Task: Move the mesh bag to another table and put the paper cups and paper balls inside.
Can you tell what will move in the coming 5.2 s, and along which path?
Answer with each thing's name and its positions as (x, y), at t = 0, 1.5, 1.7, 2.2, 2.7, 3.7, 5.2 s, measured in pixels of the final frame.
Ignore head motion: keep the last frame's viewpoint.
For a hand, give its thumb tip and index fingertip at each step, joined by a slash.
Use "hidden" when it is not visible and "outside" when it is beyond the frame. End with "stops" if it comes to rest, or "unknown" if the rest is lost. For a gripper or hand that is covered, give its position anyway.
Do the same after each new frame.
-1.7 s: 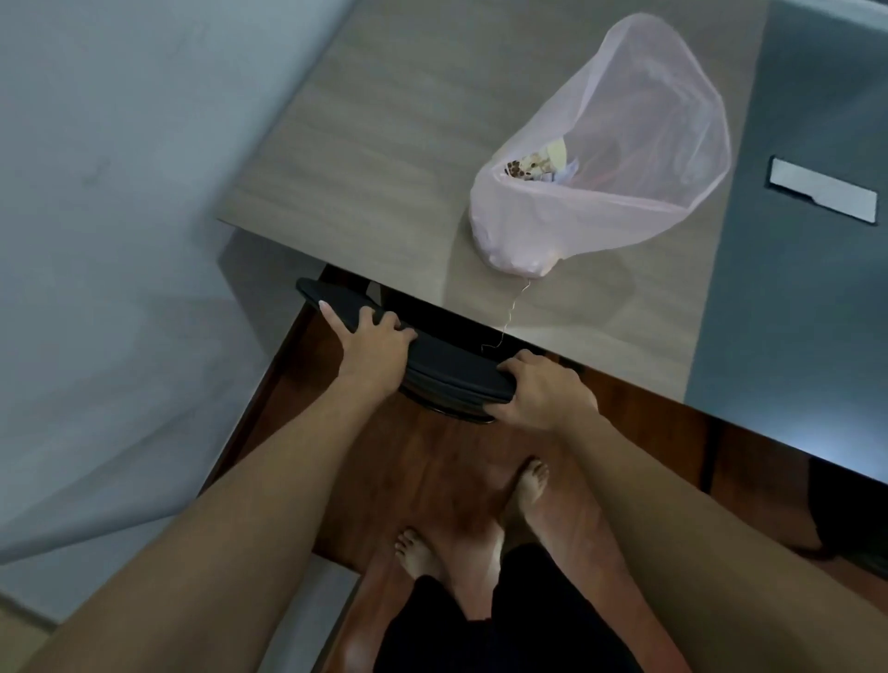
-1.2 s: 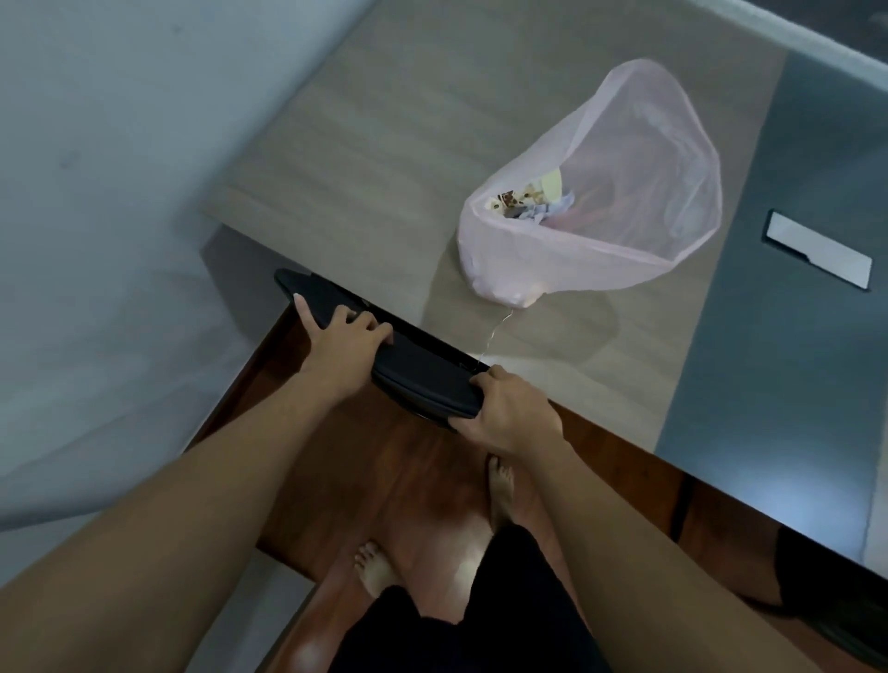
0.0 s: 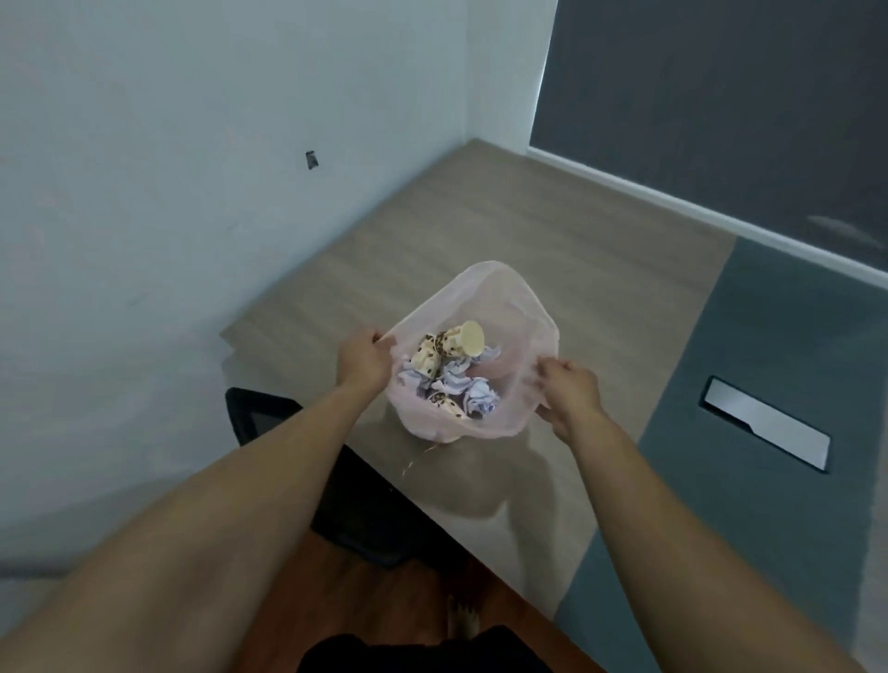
pink mesh bag: (472, 354) outside outside outside outside outside outside
left hand: (387, 339)/(391, 352) outside unknown
right hand: (538, 363)/(537, 370) outside outside outside outside outside outside

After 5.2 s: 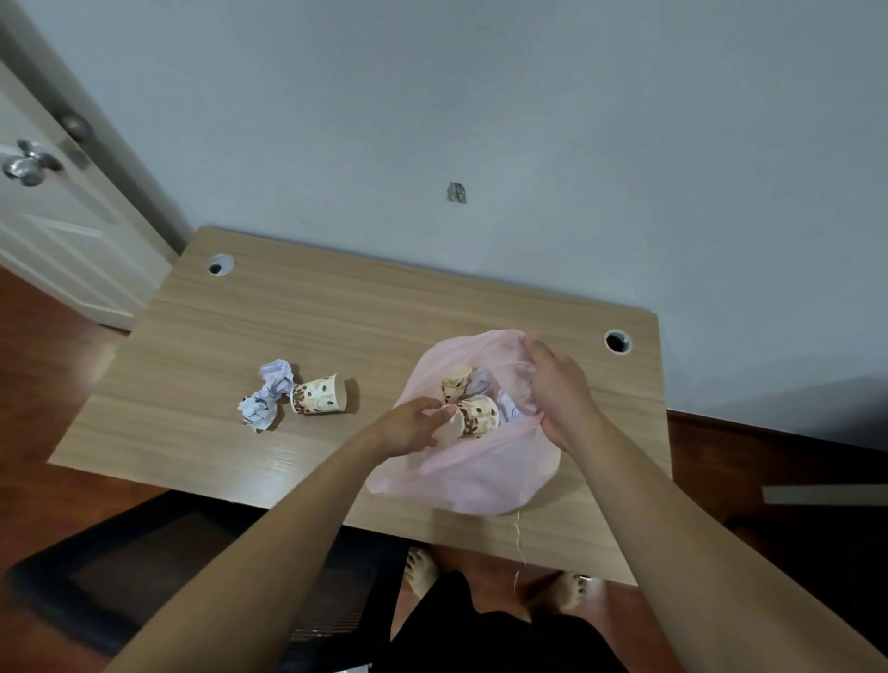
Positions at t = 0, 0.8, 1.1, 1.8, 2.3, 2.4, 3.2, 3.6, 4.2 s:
pink mesh bag: (472, 430) (462, 432) (461, 432) (460, 435) (425, 401) (408, 401) (394, 413) (406, 416) (406, 419)
patterned paper cup: (319, 395) (326, 398) (333, 423) (432, 406) hidden hidden hidden hidden hidden
crumpled white paper ball: (258, 409) (258, 409) (258, 409) (258, 409) (258, 409) (258, 409) (282, 434) (328, 389) hidden
left hand: (459, 404)/(448, 409) (325, 434)/(316, 398) (322, 445)/(322, 393) (428, 418)/(424, 408) (383, 383)/(367, 417) (346, 378)/(342, 403) (284, 442)/(270, 435) (321, 382)/(328, 372) (381, 395)/(381, 410)
right hand: (530, 339)/(510, 348) (525, 350)/(503, 356) (519, 356)/(497, 364) (488, 335)/(466, 336) (438, 276)/(424, 294) (424, 279)/(417, 299) (413, 318)/(405, 331) (428, 330)/(414, 341) (430, 335)/(417, 346)

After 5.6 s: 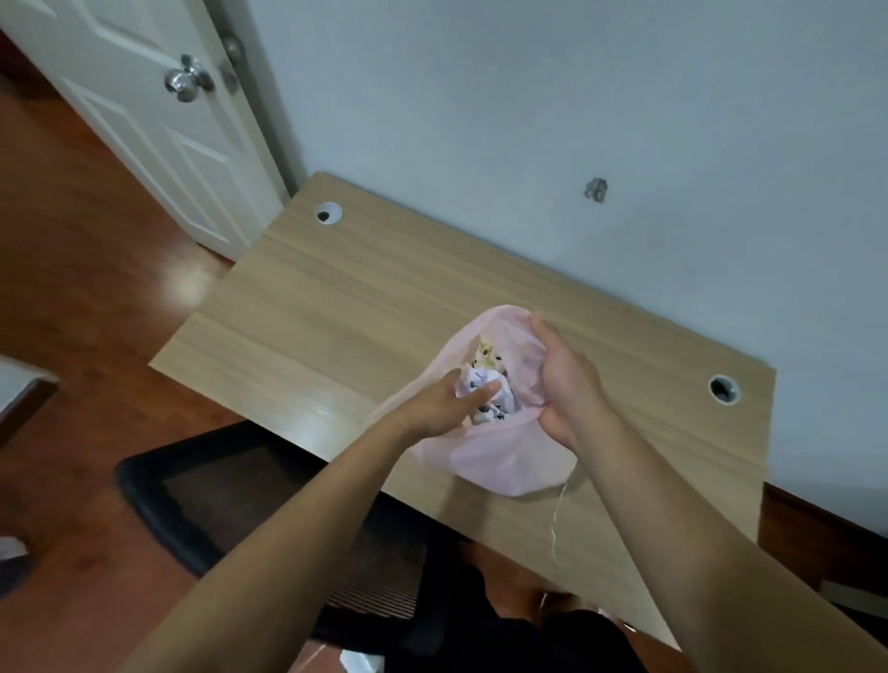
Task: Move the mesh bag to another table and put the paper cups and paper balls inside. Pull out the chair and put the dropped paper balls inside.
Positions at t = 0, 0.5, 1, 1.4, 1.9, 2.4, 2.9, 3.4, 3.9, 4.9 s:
pink mesh bag: (488, 413) (467, 381) (441, 343) (433, 352) (415, 356) stops
black mesh-back swivel chair: (298, 534) (298, 534) (298, 534) (298, 534) (298, 534) (301, 568) (264, 581) (229, 626) outside outside
left hand: (503, 381)/(487, 386) (386, 395)/(342, 368) (324, 330)/(326, 352) (321, 347)/(286, 331) (274, 511)/(275, 481) (275, 561)/(279, 535) (205, 578)/(212, 556) outside/(70, 654) outside outside/(8, 650)
right hand: (526, 317)/(508, 328) (509, 255)/(483, 269) (556, 275)/(530, 284) (570, 334)/(550, 334) (497, 472)/(479, 471) (313, 666)/(358, 597) outside/(303, 624) outside outside (171, 596)/(195, 595)

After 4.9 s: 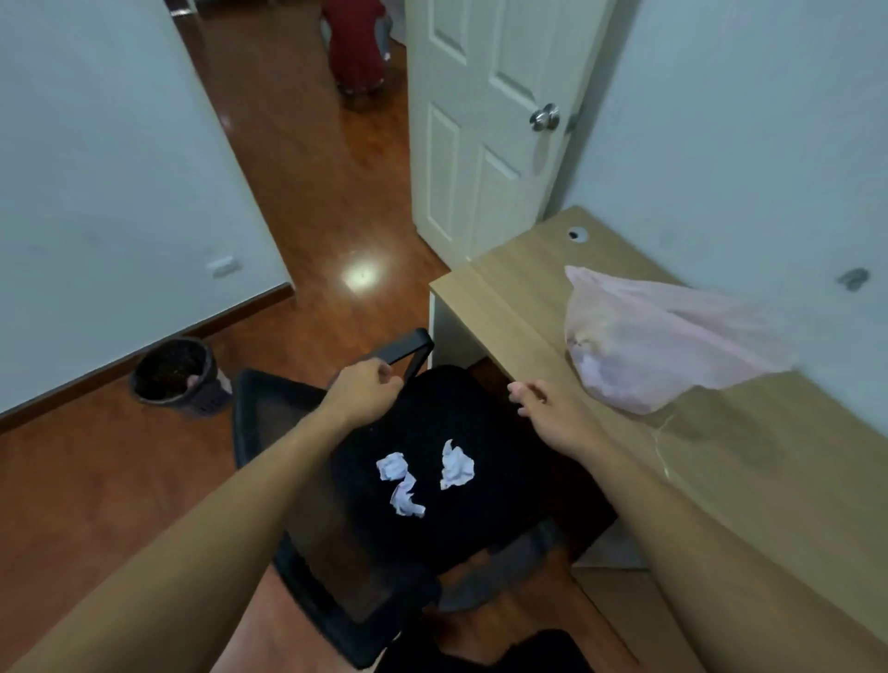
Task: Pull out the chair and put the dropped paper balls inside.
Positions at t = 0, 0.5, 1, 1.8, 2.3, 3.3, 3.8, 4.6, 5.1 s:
pink mesh bag: (659, 340) (659, 340) (648, 342) (528, 343) (496, 368) (505, 408) (504, 397) (500, 408) (492, 412)
left hand: (397, 379)/(391, 379) (548, 323)/(555, 336) (675, 292)/(653, 329) (477, 347)/(486, 337) (439, 354)/(453, 361) (494, 365)/(510, 385) (479, 370)/(494, 382) (459, 419)/(478, 433) (432, 450)/(437, 451)
right hand: (513, 384)/(509, 399) (664, 267)/(662, 265) (658, 305)/(658, 311) (581, 273)/(575, 286) (558, 310)/(565, 321) (512, 379)/(497, 356) (534, 347)/(536, 349) (528, 336)/(534, 321) (523, 336)/(536, 313)

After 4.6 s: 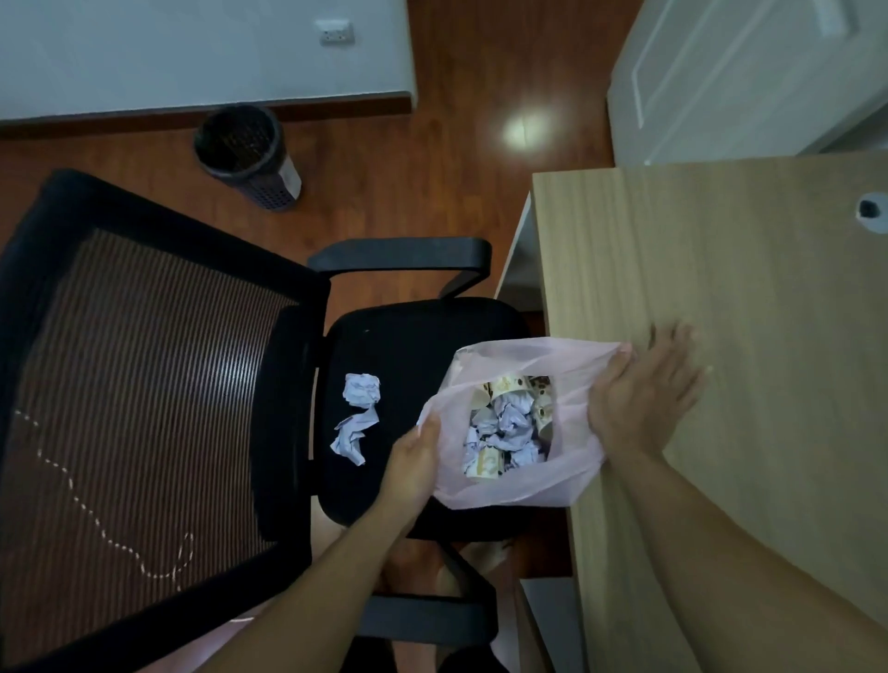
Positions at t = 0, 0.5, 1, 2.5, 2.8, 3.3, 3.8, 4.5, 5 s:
pink mesh bag: (516, 423) (505, 416) (515, 410) (512, 399) (512, 398) (521, 403) (509, 399) (522, 404) (507, 401)
crumpled white paper ball: hidden hidden (396, 390) (475, 418) (475, 418) hidden hidden hidden hidden
twisted white paper wad: (352, 436) (352, 436) (352, 436) (371, 436) (365, 402) (493, 405) (493, 405) hidden hidden
crumpled white paper ball: (361, 390) (361, 390) (361, 390) (361, 390) (361, 390) (361, 390) (364, 383) (499, 390) (481, 394)
left hand: (437, 412)/(454, 444) (406, 408)/(414, 411) (406, 402)/(400, 391) (371, 457)/(364, 436) (373, 401)/(364, 391) (484, 388)/(482, 371) (386, 405)/(380, 376) (517, 424)/(499, 372) (446, 371)/(424, 368)
right hand: (633, 352)/(664, 333) (624, 347)/(678, 321) (617, 347)/(674, 322) stops

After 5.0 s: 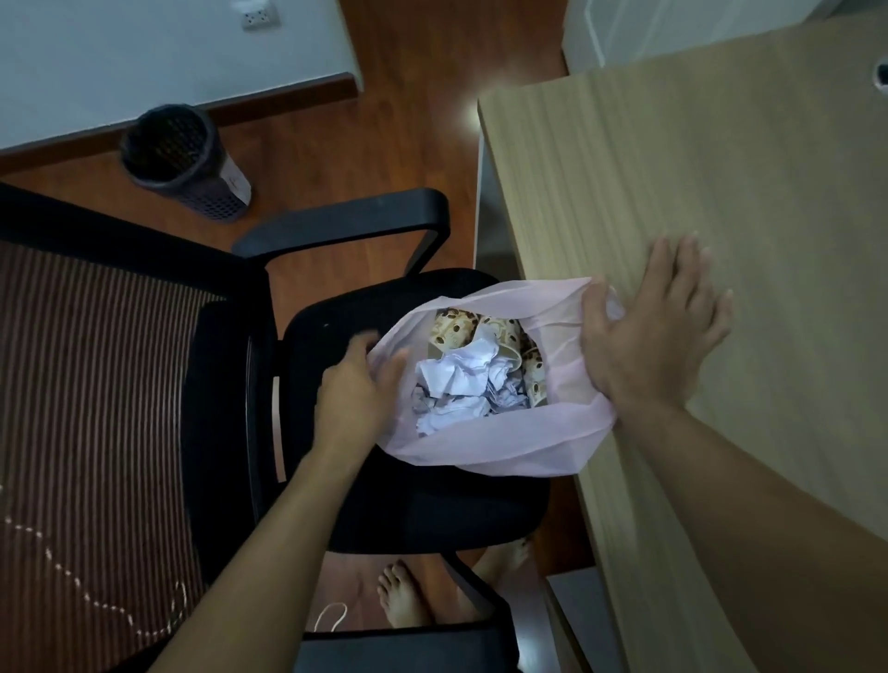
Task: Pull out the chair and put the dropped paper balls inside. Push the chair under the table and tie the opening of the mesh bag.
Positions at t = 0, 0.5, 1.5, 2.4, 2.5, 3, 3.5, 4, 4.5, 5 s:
pink mesh bag: (494, 379) (482, 391) (705, 488) outside outside stops
black mesh-back swivel chair: (271, 409) (271, 409) (271, 409) (271, 409) (271, 409) (271, 409) (271, 409) (258, 421) (278, 428) (368, 424)
left hand: (407, 350)/(383, 352) (379, 333)/(377, 404) unknown
right hand: (607, 282)/(673, 246) (611, 284)/(617, 331) unknown

